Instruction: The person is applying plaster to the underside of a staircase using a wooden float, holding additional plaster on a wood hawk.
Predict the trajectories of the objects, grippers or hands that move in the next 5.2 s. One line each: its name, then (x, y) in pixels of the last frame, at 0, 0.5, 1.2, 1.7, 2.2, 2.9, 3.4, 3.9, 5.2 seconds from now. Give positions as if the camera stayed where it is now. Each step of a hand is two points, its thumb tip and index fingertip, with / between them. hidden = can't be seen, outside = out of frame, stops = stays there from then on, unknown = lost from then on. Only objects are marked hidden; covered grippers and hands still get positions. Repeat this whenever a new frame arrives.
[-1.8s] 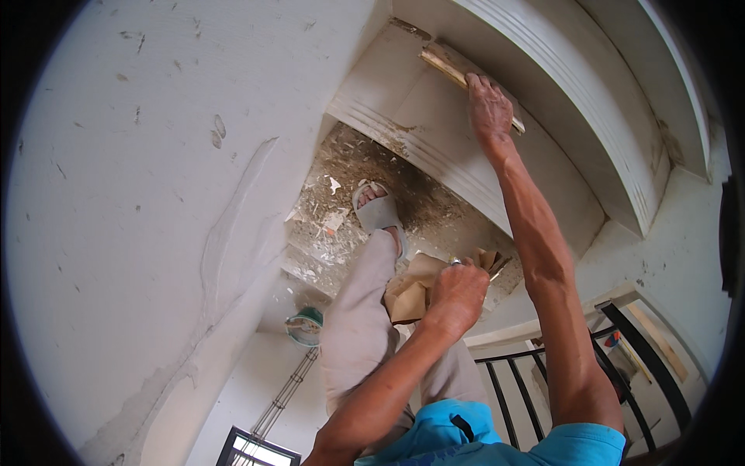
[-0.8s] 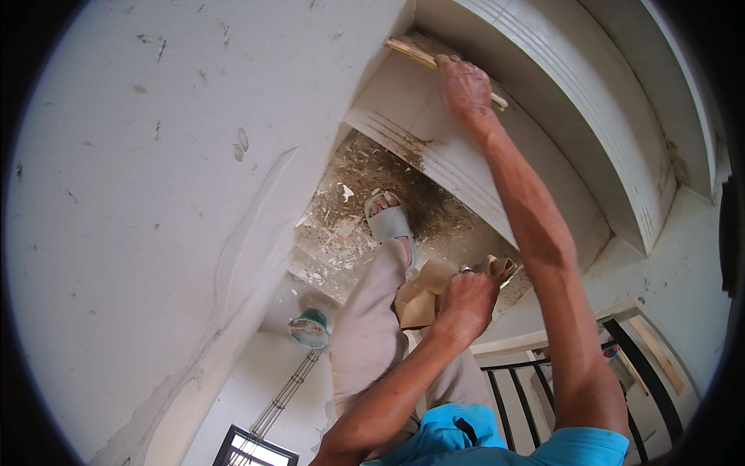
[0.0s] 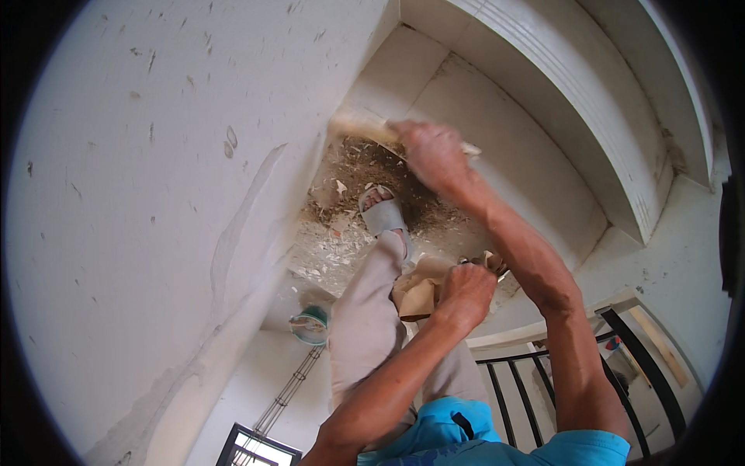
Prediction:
rectangular wooden scraper board: (398, 134) (428, 144) (385, 176) (452, 141) (473, 94) (404, 162) (449, 57) (444, 59) (484, 227)
bunch of broken plywood pieces: (440, 285) (439, 288) (434, 304) (438, 297) (438, 292) (437, 291) (442, 289) (442, 290) (431, 300)
left hand: (477, 292)/(478, 290) (479, 290)/(479, 292) (474, 306)/(478, 300) (478, 307)/(477, 304) (475, 305)/(477, 303) (477, 297)/(479, 295) (479, 296)/(483, 293) (481, 291)/(484, 292) (467, 313)/(472, 307)
right hand: (414, 141)/(397, 128) (439, 144)/(434, 138) (398, 187)/(395, 183) (466, 152)/(453, 135) (476, 97)/(473, 91) (417, 161)/(401, 151) (449, 59)/(448, 56) (446, 63)/(441, 58) (494, 241)/(479, 222)

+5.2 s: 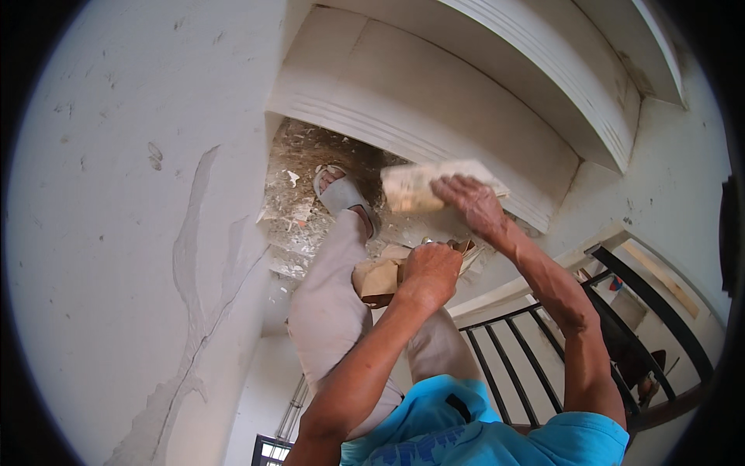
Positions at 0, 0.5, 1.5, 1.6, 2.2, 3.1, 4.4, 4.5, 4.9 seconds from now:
rectangular wooden scraper board: (440, 185) (504, 182) (521, 236) (529, 232) (579, 190) (532, 210) (479, 301) (479, 301) (486, 296)
bunch of broken plywood pieces: (398, 271) (406, 275) (424, 279) (424, 280) (423, 282) (424, 281) (477, 194) (352, 296) outside
left hand: (439, 278)/(443, 270) (441, 283)/(443, 275) (438, 283)/(435, 270) (438, 284)/(435, 271) (437, 285)/(435, 273) (438, 283)/(436, 272) (414, 284)/(385, 251) (292, 419)/(241, 384) outside
right hand: (454, 197)/(433, 181) (512, 192)/(503, 174) (528, 254)/(529, 234) (534, 251)/(537, 231) (576, 200)/(578, 200) (541, 227)/(544, 224) (482, 312)/(483, 305) (482, 312)/(484, 305) (491, 309)/(491, 301)

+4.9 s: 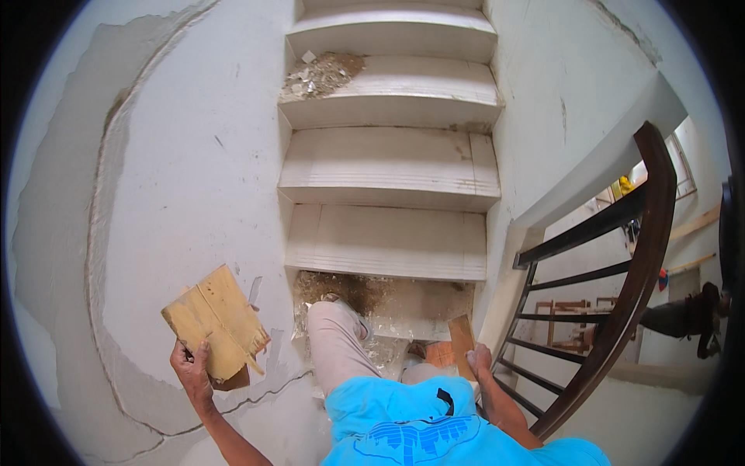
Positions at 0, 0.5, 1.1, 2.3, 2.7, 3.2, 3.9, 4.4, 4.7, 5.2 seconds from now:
rectangular wooden scraper board: (463, 346) (470, 350) (472, 343) (479, 341) (481, 335) (478, 338) (465, 322) (435, 319) (434, 322) (415, 316)
bunch of broken plywood pieces: (218, 323) (207, 358) (194, 357) (191, 351) (197, 352) (203, 374) (209, 385) (189, 362) (185, 347) (263, 366)
left hand: (204, 341)/(200, 333) (193, 369)/(192, 359) (179, 367)/(180, 357) (174, 357)/(173, 344) (176, 353)/(176, 341) (176, 356)/(173, 351) (177, 362)/(172, 350) (162, 365)/(156, 354) (160, 359)/(150, 346) (244, 383)/(237, 373)
right hand: (471, 353)/(471, 349) (477, 355)/(479, 355) (476, 350)/(480, 346) (488, 349)/(493, 346) (490, 348)/(495, 344) (488, 346)/(493, 343) (471, 323)/(474, 320) (444, 325)/(441, 315) (443, 330)/(446, 323) (421, 322)/(419, 314)

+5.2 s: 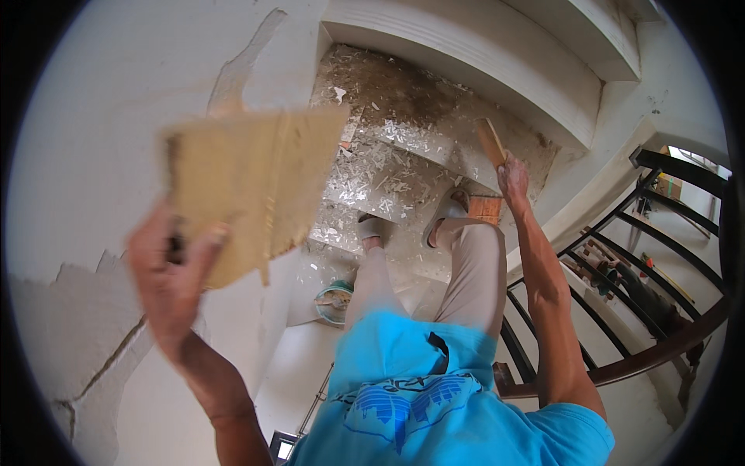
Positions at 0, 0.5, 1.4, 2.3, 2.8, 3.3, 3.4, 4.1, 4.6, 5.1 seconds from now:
rectangular wooden scraper board: (495, 151) (481, 112) (388, 105) (515, 167) (535, 217) (541, 195) (541, 186) (533, 192) (544, 183) (519, 149)
bunch of broken plywood pieces: (248, 189) (314, 331) (333, 345) (324, 335) (313, 329) (306, 332) (309, 332) (304, 326) (307, 324) (321, 323)
left hand: (194, 244)/(178, 216) (310, 333)/(301, 330) (330, 347)/(319, 343) (319, 338)/(309, 335) (308, 330)/(303, 329) (301, 333)/(297, 331) (305, 333)/(301, 332) (297, 325)/(295, 323) (300, 324)/(299, 320) (316, 325)/(314, 323)
right hand: (501, 162)/(501, 151) (486, 126)/(485, 117) (404, 119)/(400, 114) (515, 186)/(518, 175) (531, 224)/(536, 219) (533, 201)/(536, 201) (530, 196)/(533, 197) (527, 205)/(531, 195) (536, 188)/(538, 190) (517, 158)/(520, 152)

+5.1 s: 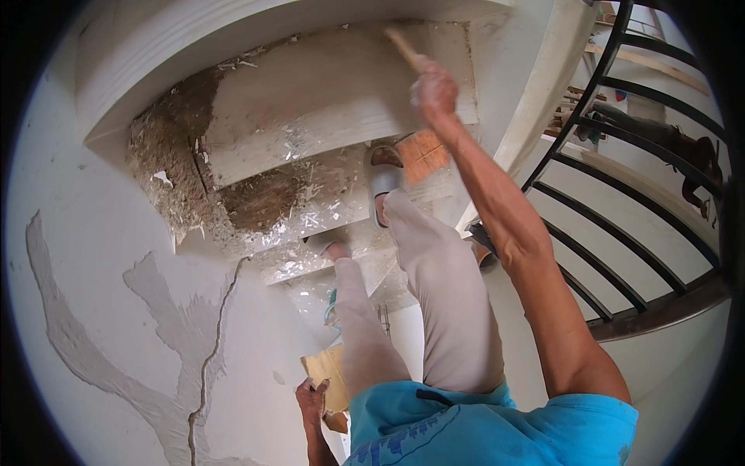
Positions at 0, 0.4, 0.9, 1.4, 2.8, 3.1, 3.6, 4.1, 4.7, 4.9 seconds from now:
rectangular wooden scraper board: (413, 61) (436, 65) (405, 63) (386, 62) (306, 134) (245, 220) (305, 117) (488, 130) (476, 109) (475, 86)
left hand: (326, 384)/(323, 381) (317, 384)/(315, 383) (323, 386)/(321, 385) (326, 386)/(323, 387) (318, 389)/(314, 389) (319, 388)/(316, 391) (323, 388)/(320, 391) (313, 386)/(310, 384) stops
right hand: (417, 74)/(416, 63) (442, 88)/(438, 66) (410, 70)/(405, 62) (394, 77)/(390, 62) (317, 157)/(312, 144) (267, 221)/(263, 214) (328, 133)/(335, 126) (489, 146)/(492, 143) (473, 122)/(476, 121) (473, 100)/(475, 102)

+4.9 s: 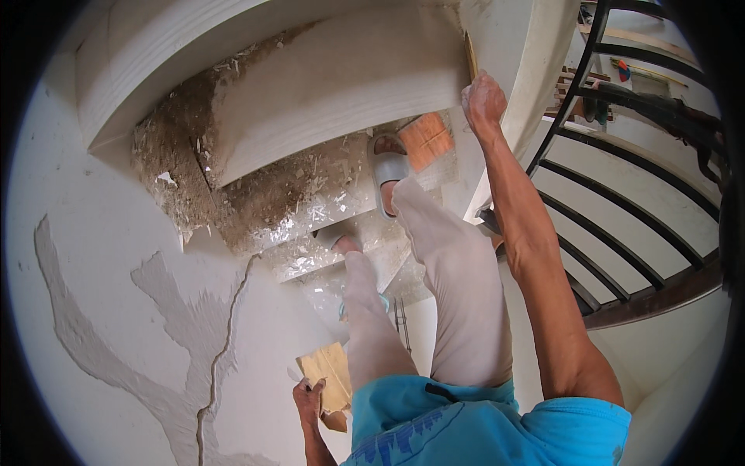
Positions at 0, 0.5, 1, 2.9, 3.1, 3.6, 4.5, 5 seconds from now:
rectangular wooden scraper board: (473, 68) (452, 70) (466, 40) (439, 37) (388, 44) (333, 33) (244, 74) (200, 89)
bunch of broken plywood pieces: (327, 376) (331, 373) (326, 376) (334, 371) (339, 374) (345, 377) (358, 374) (368, 377)
left hand: (322, 381)/(320, 378) (326, 379)/(324, 376) (321, 379)/(319, 375) (330, 376)/(327, 375) (334, 378)/(331, 378) (341, 381)/(338, 385) (356, 380)/(353, 381) (368, 381)/(365, 385)
right hand: (472, 82)/(475, 84) (465, 79)/(468, 79) (466, 52)/(467, 62) (439, 48)/(440, 44) (396, 53)/(393, 48) (347, 34)/(335, 30) (255, 74)/(248, 71) (204, 91)/(201, 87)

